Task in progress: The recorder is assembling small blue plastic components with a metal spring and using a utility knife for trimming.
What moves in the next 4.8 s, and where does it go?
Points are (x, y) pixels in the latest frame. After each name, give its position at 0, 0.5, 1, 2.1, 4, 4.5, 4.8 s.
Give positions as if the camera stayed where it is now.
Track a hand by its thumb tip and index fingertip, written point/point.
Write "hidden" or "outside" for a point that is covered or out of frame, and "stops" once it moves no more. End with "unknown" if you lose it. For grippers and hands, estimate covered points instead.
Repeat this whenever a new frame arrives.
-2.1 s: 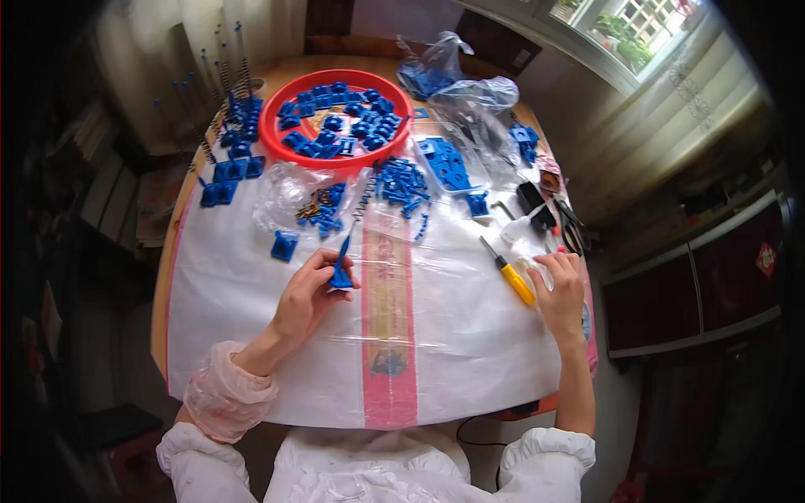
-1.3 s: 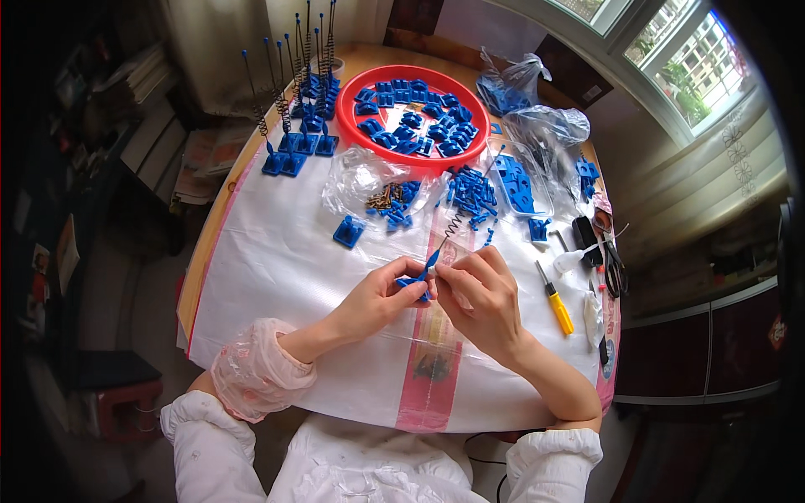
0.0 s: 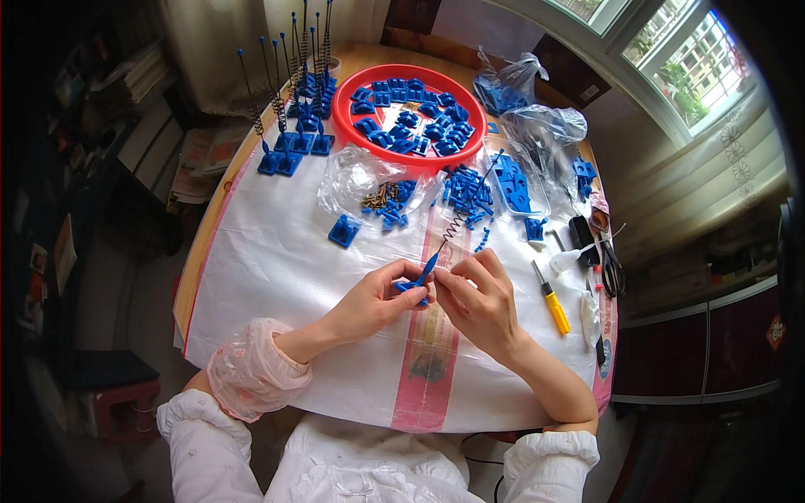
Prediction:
crumpled white tissue: (486, 300) (487, 302) (488, 304) (544, 333) stops
knife with black handle: (597, 337) (597, 337) (597, 337) (604, 321) (449, 277) stops
right hand: (442, 290)/(439, 272) (441, 288)/(440, 272) (474, 291)/(476, 284) (607, 340)/(612, 332) (470, 297)/(478, 292) stops

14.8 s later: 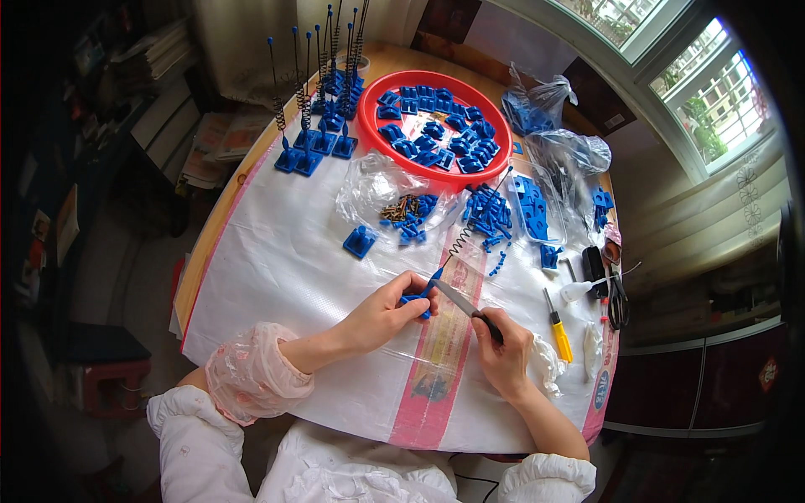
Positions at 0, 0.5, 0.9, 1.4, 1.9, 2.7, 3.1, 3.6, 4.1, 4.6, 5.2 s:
knife with black handle: (468, 308) (470, 307) (470, 307) (469, 307) (470, 309) (482, 310) (475, 308) (484, 306) (481, 311) (474, 310) (487, 309)
left hand: (427, 303)/(436, 296) (430, 301)/(436, 296) (431, 301)/(436, 296) (428, 305)/(437, 298) (428, 301)/(435, 295) (429, 306)/(436, 292) (428, 301)/(433, 293) (434, 310)/(434, 296) (429, 300)/(420, 291) (428, 294)/(438, 297) (435, 307)/(433, 305)

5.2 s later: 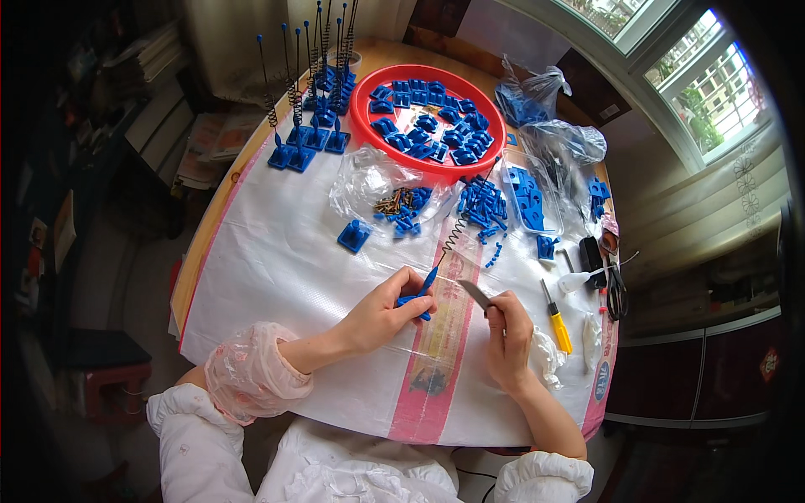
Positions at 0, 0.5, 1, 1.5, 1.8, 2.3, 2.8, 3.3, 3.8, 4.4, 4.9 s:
blue plastic base with metal spring: (429, 279) (428, 280) (435, 286) (436, 287) stops
knife with black handle: (484, 301) (453, 284) (447, 287) (446, 285) (447, 286) (444, 287) (445, 291) (445, 292) (449, 293) (445, 296) (454, 293)
left hand: (432, 299)/(429, 298) (422, 285)/(431, 290) (433, 298)/(433, 299) (435, 306)/(438, 298) (435, 310)/(440, 297) (435, 313)/(439, 299) (438, 318)/(436, 303) (438, 317)/(438, 302) (438, 317)/(440, 302) (438, 319)/(444, 301) (435, 311)/(439, 301)
right hand: (488, 308)/(489, 306) (461, 291)/(466, 295) (441, 298)/(454, 297) stops

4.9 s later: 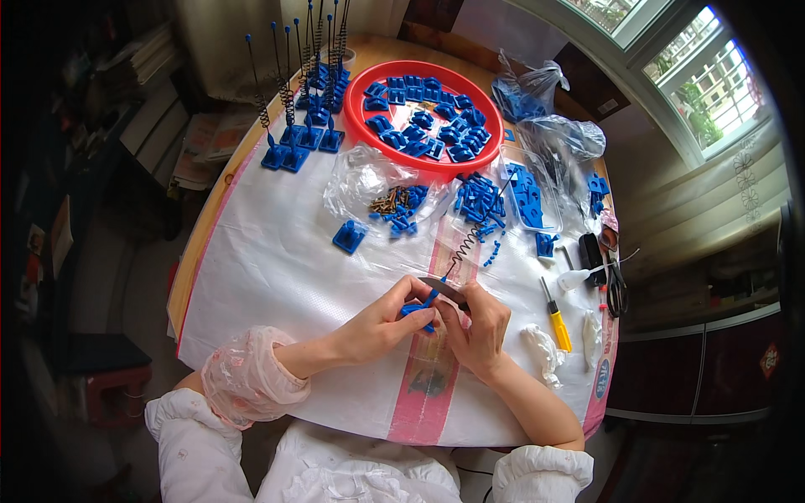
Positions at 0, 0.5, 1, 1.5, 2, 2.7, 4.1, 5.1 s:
blue plastic base with metal spring: (434, 293) (438, 295) (437, 295) (440, 294) (433, 282) (426, 277) (434, 286) (435, 289)
knife with black handle: (452, 293) (446, 295) (446, 295) (444, 298) (453, 293) (458, 289) (430, 300) (428, 302)
left hand: (432, 312)/(437, 302) (434, 322)/(439, 306) (434, 322)/(438, 307) (434, 321)/(441, 301) (425, 306)/(434, 297) (420, 297)/(427, 290) (430, 312)/(440, 304) (431, 311)/(438, 309)
right hand: (437, 302)/(456, 300) (435, 305)/(453, 300) (436, 305)/(453, 302) (436, 306)/(453, 305) (457, 299)/(459, 297) (471, 295)/(467, 292) (432, 309)/(452, 294) (431, 313)/(450, 300)

